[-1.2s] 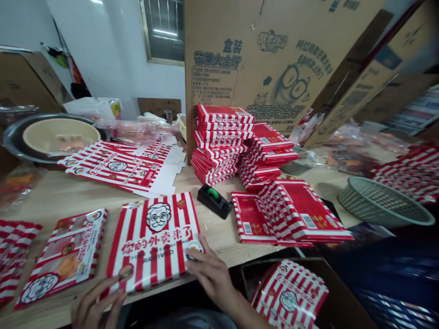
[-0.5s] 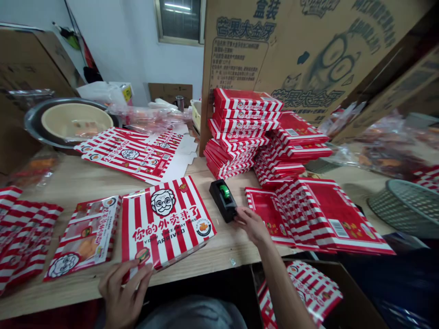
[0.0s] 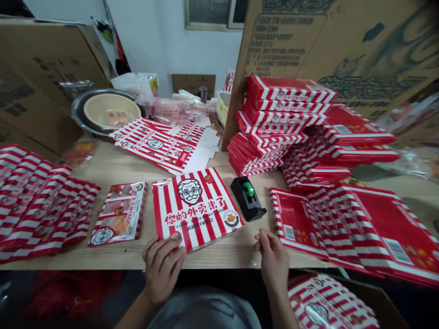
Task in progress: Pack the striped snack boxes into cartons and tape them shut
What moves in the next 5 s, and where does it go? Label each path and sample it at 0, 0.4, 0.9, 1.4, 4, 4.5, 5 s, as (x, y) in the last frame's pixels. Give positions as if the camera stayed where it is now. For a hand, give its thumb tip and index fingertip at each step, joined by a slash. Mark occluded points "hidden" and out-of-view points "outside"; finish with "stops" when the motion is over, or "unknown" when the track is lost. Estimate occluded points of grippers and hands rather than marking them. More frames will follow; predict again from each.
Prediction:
assembled red-and-white striped carton: (195, 209) (197, 202) (200, 206) (193, 210) (111, 189) stops
flat striped snack box with food pictures: (119, 213) (119, 213) (115, 210) (136, 203) (293, 221) (293, 225) (293, 225)
striped carton blank with white flaps: (165, 144) (165, 144) (165, 144) (165, 144) hidden (53, 56) hidden
left hand: (181, 247)/(184, 248) (191, 244)/(205, 231) (131, 224)/(119, 218) (124, 212)/(129, 221) unknown
right hand: (257, 226)/(255, 229) (214, 230)/(241, 217) (236, 227)/(249, 207) (217, 237)/(222, 217) (283, 247)/(296, 229) (253, 172)/(237, 162) (407, 38)/(349, 100)

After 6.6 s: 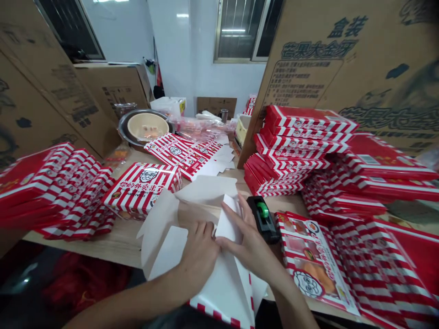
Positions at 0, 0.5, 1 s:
striped carton blank with white flaps: (202, 251) (222, 252) (223, 249)
left hand: (217, 241)/(222, 237) (177, 242)/(197, 225) (205, 207)/(210, 180)
right hand: (219, 237)/(222, 205) (237, 222)/(267, 198) (246, 225)/(250, 207)

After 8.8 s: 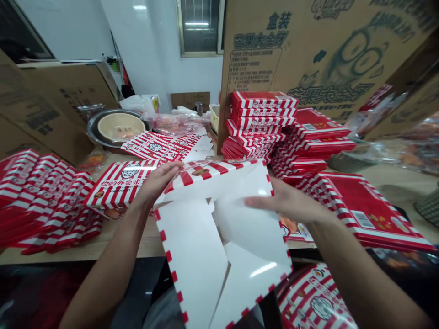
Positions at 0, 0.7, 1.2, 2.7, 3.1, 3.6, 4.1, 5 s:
striped carton blank with white flaps: (221, 242) (237, 269) (241, 267) (231, 258) (220, 230) outside outside outside
left hand: (181, 161)/(187, 163) (193, 201)/(191, 194) (211, 233)/(215, 203) (190, 215)/(197, 211) (171, 216)/(187, 207) outside (172, 310)/(170, 261) outside/(161, 325)
right hand: (245, 196)/(239, 183) (254, 239)/(245, 187) (257, 207)/(256, 183) (252, 211)/(244, 221) (255, 264)/(279, 214) (237, 279)/(224, 246) (213, 290)/(205, 253) (205, 313)/(199, 309)

